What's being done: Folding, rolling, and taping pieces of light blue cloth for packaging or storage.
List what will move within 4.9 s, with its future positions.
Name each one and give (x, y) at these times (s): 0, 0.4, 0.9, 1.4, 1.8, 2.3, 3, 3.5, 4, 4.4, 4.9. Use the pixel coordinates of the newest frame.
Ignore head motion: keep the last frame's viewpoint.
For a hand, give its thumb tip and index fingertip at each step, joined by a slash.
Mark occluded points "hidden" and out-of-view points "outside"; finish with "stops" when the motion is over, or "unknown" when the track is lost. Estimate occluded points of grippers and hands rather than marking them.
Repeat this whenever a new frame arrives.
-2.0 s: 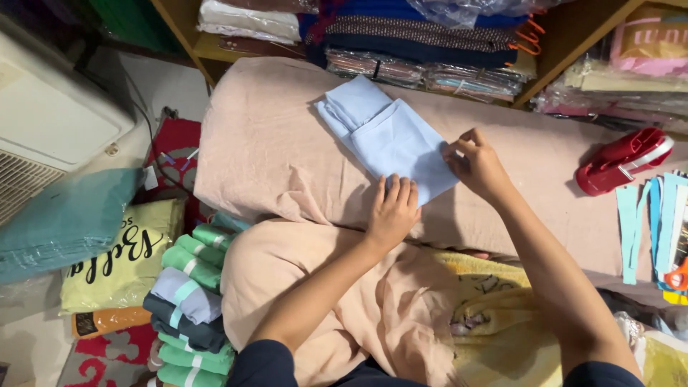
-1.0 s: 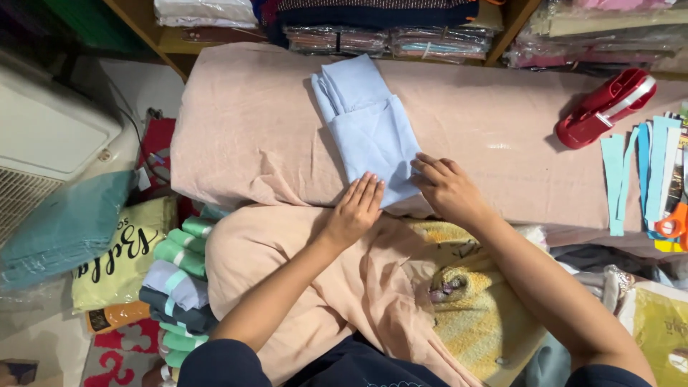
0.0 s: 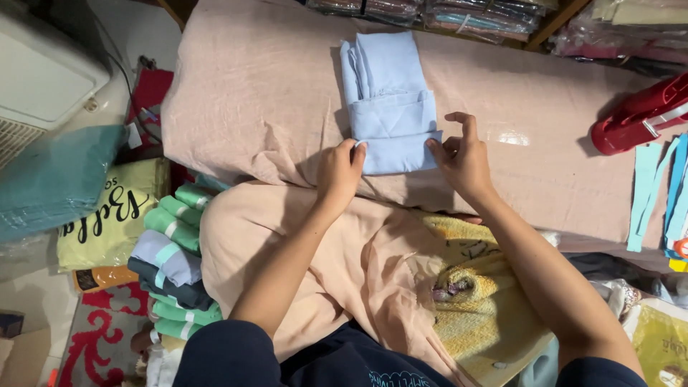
light blue cloth: (391, 105) (390, 106) (387, 104) (389, 95) (388, 89) (385, 90) stops
left hand: (362, 145)/(359, 150) (366, 149)/(356, 140) (382, 181)/(376, 152) (376, 146)/(370, 145) (359, 133)/(364, 115) (364, 130)/(358, 98) (377, 132)/(379, 129) (378, 123)/(376, 118) (376, 117)/(372, 117) (376, 110)/(364, 113) (369, 105)/(358, 112)
right hand: (432, 143)/(448, 123) (423, 150)/(425, 145) (417, 171)/(414, 157) (429, 141)/(435, 124) (423, 119)/(440, 110) (414, 123)/(420, 121) (415, 142)/(414, 130) (415, 122)/(419, 114) (410, 114)/(410, 94) (406, 120)/(402, 114) (399, 120)/(398, 109)

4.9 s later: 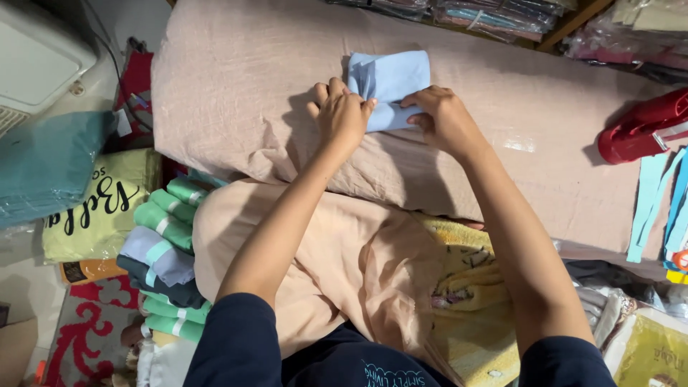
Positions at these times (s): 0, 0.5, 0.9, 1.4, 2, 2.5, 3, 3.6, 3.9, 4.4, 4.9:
light blue cloth: (389, 91) (390, 86) (393, 86) (398, 85) (400, 79) (402, 77) (383, 85) (404, 79) (401, 67) (387, 45) (415, 135)
turquoise paper strip: (651, 210) (651, 210) (651, 210) (651, 210) (651, 210) (651, 210) (651, 210) (651, 210) (655, 196) (679, 215) (425, 90)
left hand: (372, 103)/(361, 110) (395, 114)/(385, 99) (393, 101)/(380, 101) (391, 81)/(382, 73) (390, 64)/(387, 55) (389, 58)/(391, 47) (395, 88)/(395, 85) (397, 86)/(397, 78) (396, 80)/(389, 62) (366, 71)/(366, 63) (388, 145)/(398, 124)
right hand: (404, 120)/(404, 109) (402, 106)/(399, 96) (406, 101)/(410, 92) (408, 98)/(410, 89) (413, 71)/(409, 66) (412, 63)/(394, 42) (400, 87)/(403, 82) (591, 157)/(610, 136) (625, 207)/(643, 210) (676, 219)/(675, 216) (478, 144)/(469, 142)

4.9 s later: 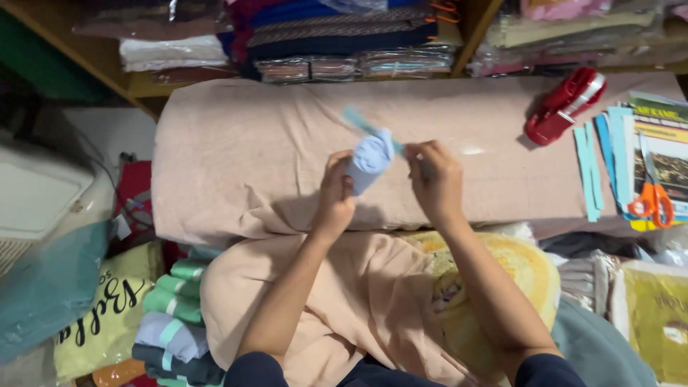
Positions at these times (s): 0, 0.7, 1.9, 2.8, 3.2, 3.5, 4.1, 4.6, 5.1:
light blue cloth: (370, 161) (373, 172) (381, 172) (373, 179) (372, 187) (369, 179) (372, 184) (373, 191) (375, 201)
turquoise paper strip: (365, 126) (340, 145) (373, 182) (376, 190) (378, 196) (376, 191) (383, 202) (388, 201) (381, 194)
left hand: (350, 174)/(355, 157) (357, 183)/(331, 152) (364, 189)/(370, 186) (372, 192)/(359, 174) (375, 200)/(370, 181) (375, 193)/(368, 179) (382, 204)/(369, 183) (380, 214)/(351, 155) (386, 216)/(371, 201)
right hand: (420, 155)/(412, 155) (370, 187)/(368, 177) (384, 178)/(398, 175) (379, 184)/(389, 180) (380, 193)/(387, 183) (381, 187)/(383, 187) (384, 192)/(401, 186) (385, 200)/(403, 191) (390, 209)/(400, 202)

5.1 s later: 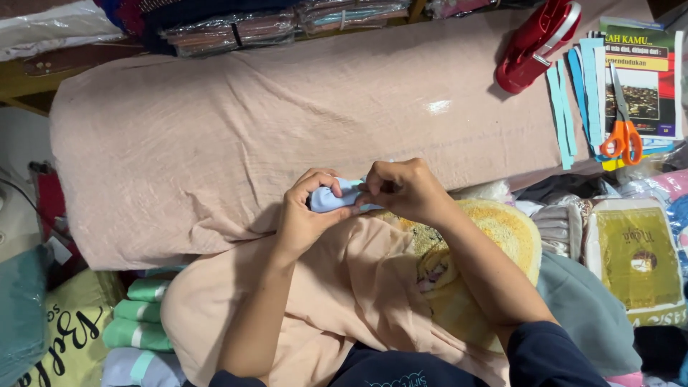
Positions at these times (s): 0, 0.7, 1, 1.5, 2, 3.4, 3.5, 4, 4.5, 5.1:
light blue cloth: (344, 197) (361, 183) (354, 178) (354, 180) (358, 181) (314, 171) (312, 169) stops
turquoise paper strip: (349, 189) (356, 188) (348, 183) (347, 185) (352, 185) (309, 177) (307, 175) (305, 169) stops
piece of clear tape: hidden hidden hidden hidden hidden (537, 67) (523, 84) (354, 147) (315, 173) (310, 169)
left hand: (359, 212)/(339, 197) (353, 194)/(344, 182) (344, 188)/(336, 181) (343, 190)/(334, 183) (347, 192)/(338, 182) (305, 184)/(291, 174) (303, 183)/(288, 175) (307, 180)/(292, 173) (307, 180)/(291, 173) (311, 183)/(296, 176)
right hand: (362, 202)/(373, 194) (443, 115)/(446, 111) (571, 59)/(549, 64) (555, 45)/(541, 53) (548, 51)/(547, 52) (538, 76)/(538, 81) (533, 82)/(537, 90) (367, 139)/(365, 143) (322, 174)/(319, 170) (314, 173)/(311, 164)

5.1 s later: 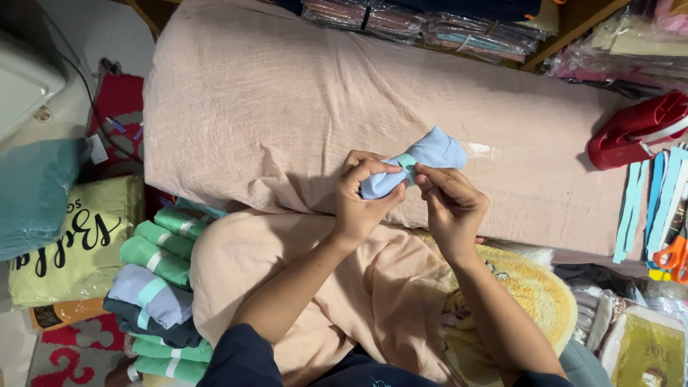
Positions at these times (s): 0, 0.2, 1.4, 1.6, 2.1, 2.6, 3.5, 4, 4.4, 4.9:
light blue cloth: (414, 164) (413, 165) (329, 181) (152, 209) (98, 352) (172, 347) (177, 356) hidden hidden hidden
turquoise paper strip: (407, 168) (407, 168) (326, 186) (154, 215) (88, 353) (174, 345) (177, 352) hidden hidden hidden
left hand: (405, 182)/(398, 170) (406, 182)/(398, 172) (322, 194)/(280, 171) (157, 227)/(99, 232) (32, 351)/(40, 338) (141, 335)/(127, 349) (148, 352)/(141, 367) unknown
right hand: (415, 174)/(417, 164) (415, 176)/(432, 149) (432, 187)/(438, 153) (465, 174)/(465, 155) (475, 167)/(470, 152) (484, 141)/(474, 128) (487, 181)/(482, 169) (644, 381)/(648, 367) outside outside

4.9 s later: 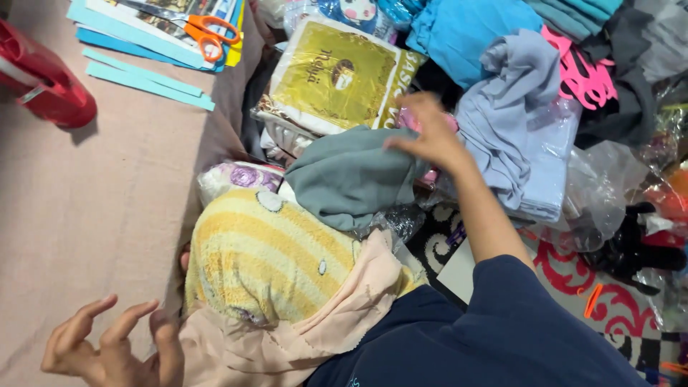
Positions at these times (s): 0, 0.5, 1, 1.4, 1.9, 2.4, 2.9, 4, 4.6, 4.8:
light blue cloth: (505, 108) (497, 110) (313, 92) outside outside outside outside outside outside outside
left hand: (150, 308)/(150, 308) (128, 325)/(117, 320) (116, 355)/(113, 352) outside outside outside (134, 355)/(88, 368) outside outside outside
right hand: (391, 140)/(394, 98) (478, 125)/(504, 114) (321, 116)/(321, 65) outside (57, 330)/(3, 328) (85, 256)/(73, 237) (91, 301)/(95, 289) outside outside outside

